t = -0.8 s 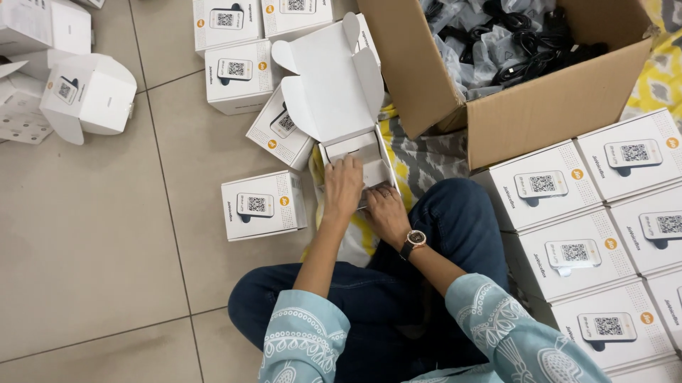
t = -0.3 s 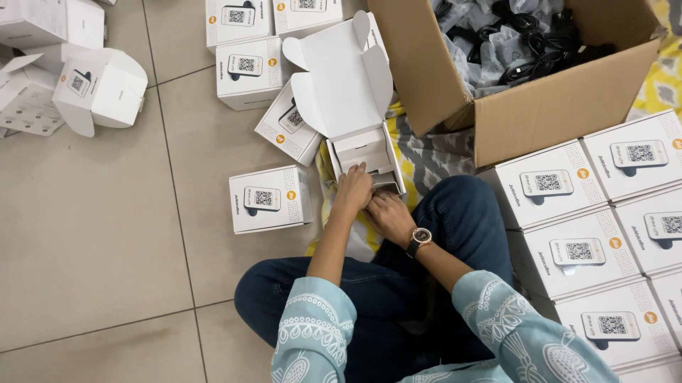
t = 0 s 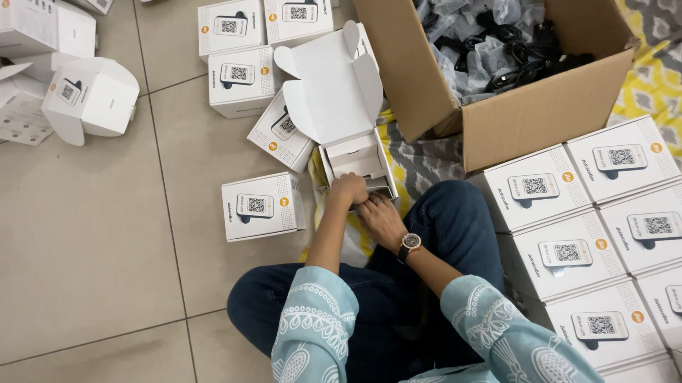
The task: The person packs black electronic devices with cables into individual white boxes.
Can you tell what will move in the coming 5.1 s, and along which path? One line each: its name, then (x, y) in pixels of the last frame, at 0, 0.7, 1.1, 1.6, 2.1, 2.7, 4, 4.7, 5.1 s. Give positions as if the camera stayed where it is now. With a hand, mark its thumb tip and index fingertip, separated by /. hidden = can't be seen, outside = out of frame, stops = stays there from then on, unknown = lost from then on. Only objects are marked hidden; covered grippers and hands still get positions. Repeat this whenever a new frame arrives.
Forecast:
coiled black cable: hidden hidden hidden hidden hidden hidden hidden (513, 10) (491, 81)
black adapter in translucent wrap: hidden hidden hidden hidden hidden hidden hidden (486, 50) (448, 106)
left hand: (361, 193)/(359, 188) (388, 197)/(354, 189) (376, 185)/(355, 192) (365, 179)/(360, 177) (353, 177)/(356, 176) (379, 147)/(383, 142) (470, 124)/(455, 114) (468, 126)/(455, 115) (464, 154)/(428, 113)
right hand: (361, 218)/(359, 205) (357, 216)/(366, 202) (376, 202)/(386, 176) (375, 202)/(377, 177) (373, 205)/(372, 182) (373, 205)/(374, 182) (491, 84)/(498, 77) (507, 15)/(511, 20) (489, 78)/(475, 83)

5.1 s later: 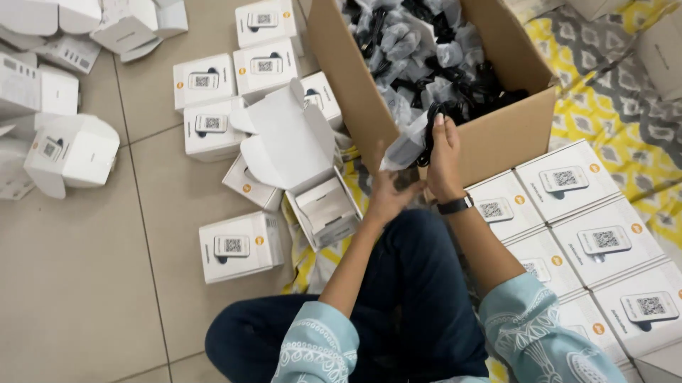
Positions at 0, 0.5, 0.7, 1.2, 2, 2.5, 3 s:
coiled black cable: (436, 126) (324, 213) (303, 230) stops
black adapter in translucent wrap: (406, 146) (279, 220) (285, 222) (326, 215) (319, 219) (323, 218) (292, 222)
left hand: (423, 190)/(388, 153) (276, 228)/(276, 223) (283, 228)/(280, 222) (324, 241)/(308, 214) (295, 236)/(296, 218) (314, 227)/(323, 216) (295, 225)/(302, 219)
right hand: (439, 120)/(428, 125) (327, 211)/(324, 198) (323, 213)/(322, 196) (329, 207)/(323, 213) (323, 216)/(319, 213) (315, 226)/(321, 212) (313, 247)/(315, 204)

